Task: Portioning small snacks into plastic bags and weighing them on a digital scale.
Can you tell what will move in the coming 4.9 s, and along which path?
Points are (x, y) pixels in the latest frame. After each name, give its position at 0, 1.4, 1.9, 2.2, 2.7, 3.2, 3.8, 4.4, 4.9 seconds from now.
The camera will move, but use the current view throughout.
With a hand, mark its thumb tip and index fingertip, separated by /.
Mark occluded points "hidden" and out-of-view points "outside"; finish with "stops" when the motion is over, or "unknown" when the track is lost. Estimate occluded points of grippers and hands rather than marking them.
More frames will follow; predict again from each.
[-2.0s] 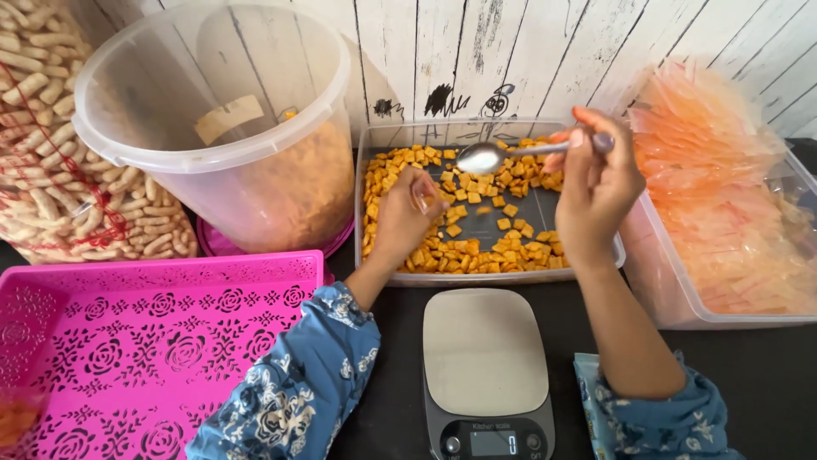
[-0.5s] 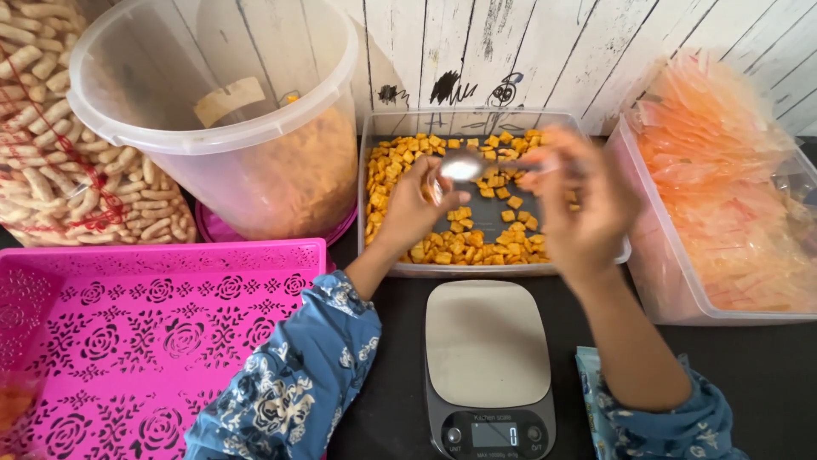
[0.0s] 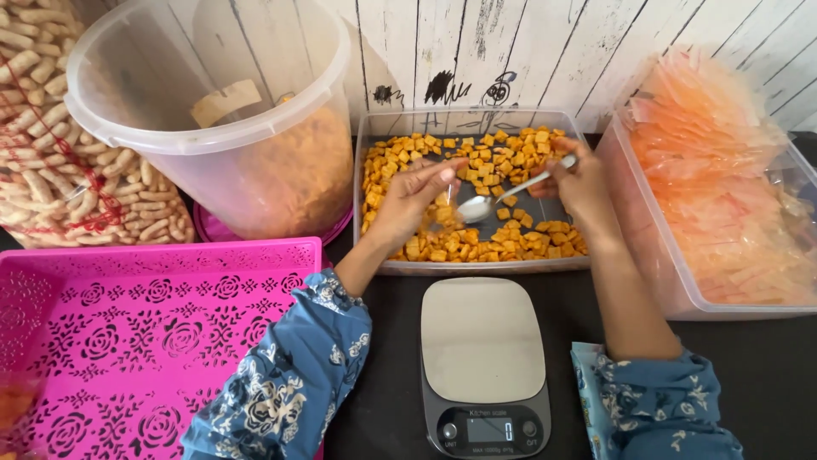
metal spoon: (508, 193) (502, 209) stops
small clear zip bag: (442, 208) (480, 340) (477, 338) (477, 338) (476, 333) (220, 289) (13, 360) (1, 380) hidden
left hand: (454, 178)/(463, 158) (466, 309)/(472, 289) (454, 282)/(457, 259) (452, 289)/(456, 264) (470, 297)/(476, 287) (196, 277)/(208, 272) outside (326, 249)/(329, 232) (481, 207)/(488, 195)
right hand: (555, 160)/(561, 138) (492, 305)/(485, 296) (511, 281)/(505, 272) (501, 298)/(493, 275) (476, 300)/(474, 286) (480, 217)/(481, 210) (473, 200)/(474, 197) (552, 176)/(551, 172) (760, 218)/(764, 200)

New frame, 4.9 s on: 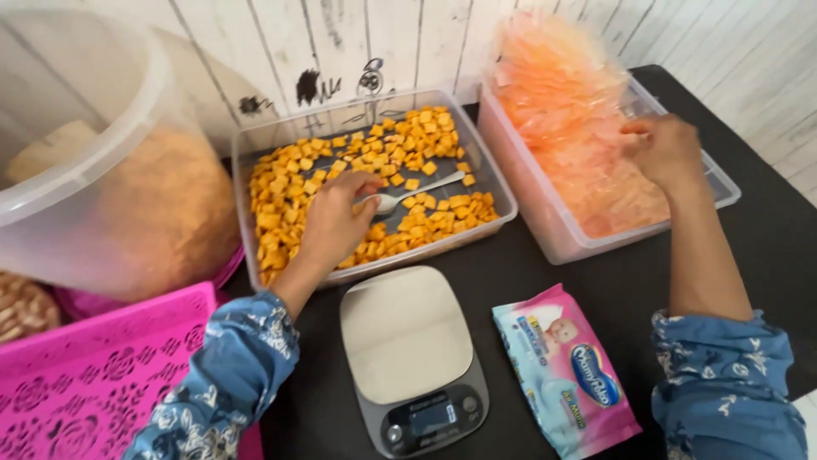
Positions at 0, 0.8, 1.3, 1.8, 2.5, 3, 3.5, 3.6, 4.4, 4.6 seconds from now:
small clear zip bag: hidden hidden (602, 112) (603, 110) (571, 159) (526, 165) (489, 166) (489, 163) (437, 170) (408, 168)
left hand: (376, 200)/(380, 186) (376, 214)/(383, 201) (378, 213)/(387, 202) (426, 196)/(424, 175) (543, 164)/(549, 158) (496, 156)/(503, 156) (466, 149)/(465, 152) (465, 143)/(464, 142) (439, 168)/(428, 145) (408, 171)/(396, 151)
right hand: (623, 147)/(622, 131) (586, 137)/(584, 134) (616, 107)/(617, 111) (645, 84)/(645, 86) (613, 123)/(611, 124) (647, 148)/(656, 118) (515, 144)/(516, 125) (512, 142)/(515, 127) (517, 150)/(509, 116) (423, 173)/(415, 160)

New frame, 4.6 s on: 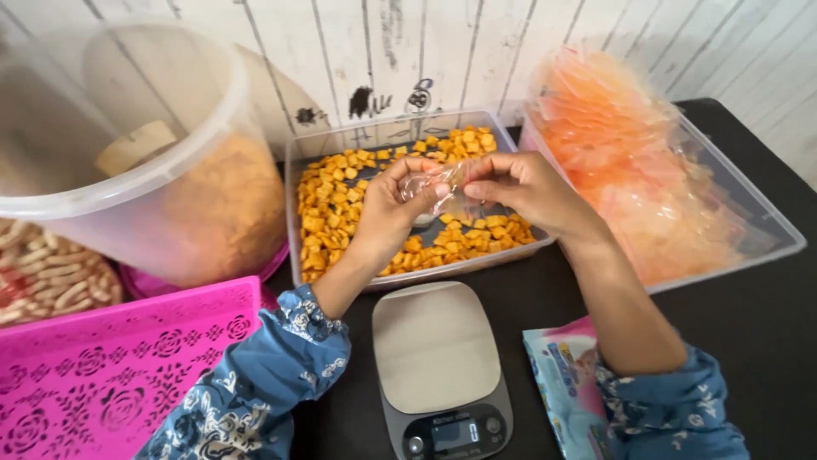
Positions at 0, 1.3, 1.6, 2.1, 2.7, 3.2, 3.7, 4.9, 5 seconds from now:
metal spoon: (428, 218) (428, 218) (428, 218) (428, 218) (428, 218) (428, 218) (439, 185) (398, 196) (405, 181)
small clear zip bag: (447, 187) (416, 199) (397, 201) (416, 198) (409, 206) (352, 184) (362, 194) (387, 206) (387, 206)
left hand: (446, 189)/(436, 169) (407, 204)/(410, 184) (392, 194)/(393, 183) (415, 220)/(421, 180) (420, 218)/(415, 188) (373, 184)/(362, 160) (381, 196)/(373, 175) (414, 215)/(400, 181) (412, 211)/(395, 182)
right hand: (461, 193)/(455, 180) (427, 197)/(433, 188) (418, 211)/(416, 225) (434, 197)/(427, 196) (421, 199)/(416, 189) (488, 208)/(480, 203) (478, 157)/(466, 158) (425, 187)/(418, 165) (458, 167)/(452, 144)

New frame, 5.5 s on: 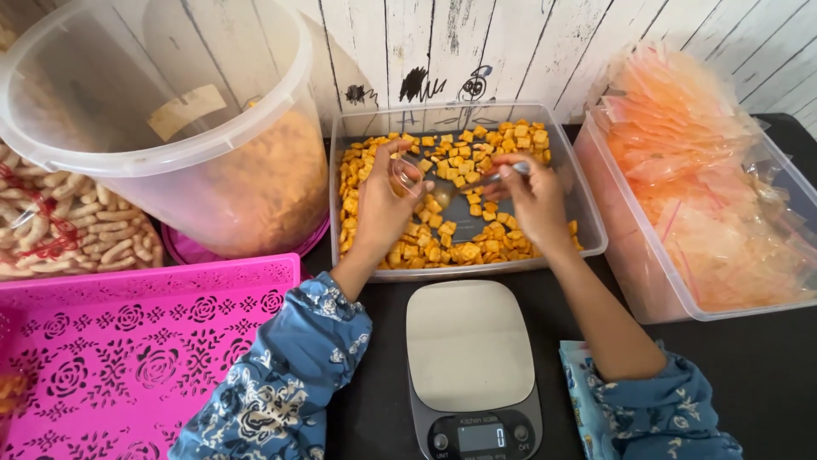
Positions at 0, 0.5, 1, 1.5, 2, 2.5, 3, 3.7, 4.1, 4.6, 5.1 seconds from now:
metal spoon: (472, 187) (494, 184) (453, 200) (520, 167) (499, 196) (486, 177) (522, 169) (486, 189) (471, 198) stops
small clear zip bag: (406, 179) (406, 185) (434, 194) (418, 214) (413, 188) (434, 197) (428, 210) (456, 260) (460, 336) (463, 344) (463, 344)
left hand: (433, 187)/(412, 149) (424, 194)/(415, 163) (454, 206)/(445, 166) (431, 182)/(447, 153) (439, 190)/(431, 165) (459, 214)/(449, 169) (428, 170)/(441, 149) (467, 224)/(465, 189) (446, 309)/(458, 296) (434, 291)/(433, 266) (439, 309)/(440, 282)
right hand: (507, 166)/(497, 158) (548, 153)/(542, 142) (462, 201)/(453, 185) (567, 138)/(567, 119) (534, 162)/(529, 151) (533, 152)/(536, 134) (574, 133)/(587, 107) (469, 245)/(472, 212) (475, 305)/(469, 295) (497, 287)/(493, 272) (498, 289)/(492, 273)

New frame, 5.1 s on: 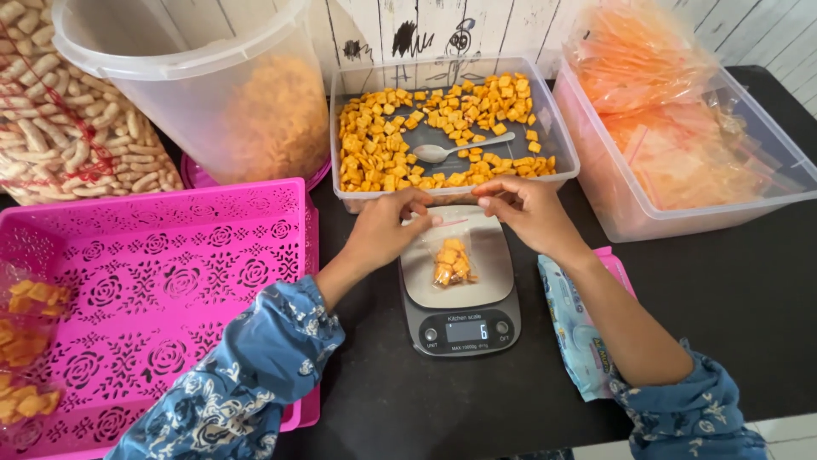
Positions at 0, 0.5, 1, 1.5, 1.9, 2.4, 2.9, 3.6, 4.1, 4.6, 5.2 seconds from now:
small clear zip bag: (452, 256) (446, 206) (202, 209) (58, 258) stops
small clear zip bag: hidden hidden hidden hidden hidden hidden (661, 157) (520, 61) (453, 104) (459, 106) (450, 99)
left hand: (429, 222)/(431, 202) (434, 187)/(439, 180) (144, 196)/(146, 190) outside (168, 160)/(156, 137) (448, 129)/(457, 115) (472, 146)/(482, 142) (462, 98)/(469, 92) (456, 89)/(457, 72) (465, 117)/(460, 70) (458, 85)/(460, 85)
right hand: (480, 202)/(475, 190) (447, 190)/(446, 186) (444, 138)/(446, 144) (453, 143)/(455, 147) (462, 126)/(461, 132) (646, 76)/(647, 65) (662, 159)/(659, 153) (542, 63)/(542, 58) (449, 110)/(450, 97) (462, 105)/(460, 101) (446, 99)/(451, 101)

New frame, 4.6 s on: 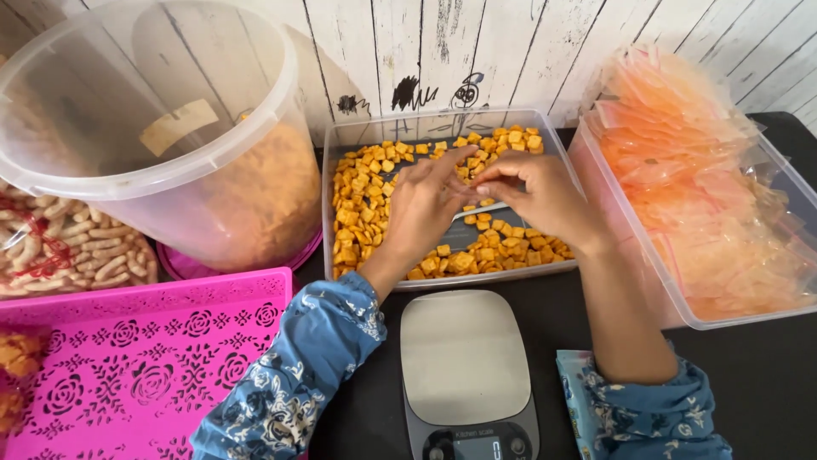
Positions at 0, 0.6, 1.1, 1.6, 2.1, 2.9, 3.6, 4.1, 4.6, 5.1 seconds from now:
metal spoon: (475, 211) (475, 211) (475, 211) (475, 211) (475, 211) (475, 211) (455, 190) (464, 207) (502, 161) (469, 179)
small clear zip bag: (470, 189) (459, 177) (466, 177) (445, 184) (449, 185) (423, 169) (408, 161) (406, 164) (438, 193) (445, 199)
left hand: (476, 198)/(471, 150) (470, 168)/(471, 163) (456, 185)/(442, 200) (435, 181)/(439, 134) (444, 193)/(452, 162) (444, 176)/(438, 155) (433, 166)/(418, 141) (426, 174)/(417, 152) (445, 207)/(437, 177) (466, 212)/(455, 182)
right hand: (474, 189)/(472, 185) (454, 175)/(460, 176) (482, 166)/(486, 163) (459, 190)/(458, 189) (468, 194)/(460, 194) (481, 183)/(489, 172) (486, 167)/(479, 165) (491, 173)/(486, 163) (552, 131)/(553, 118) (487, 159)/(485, 145)

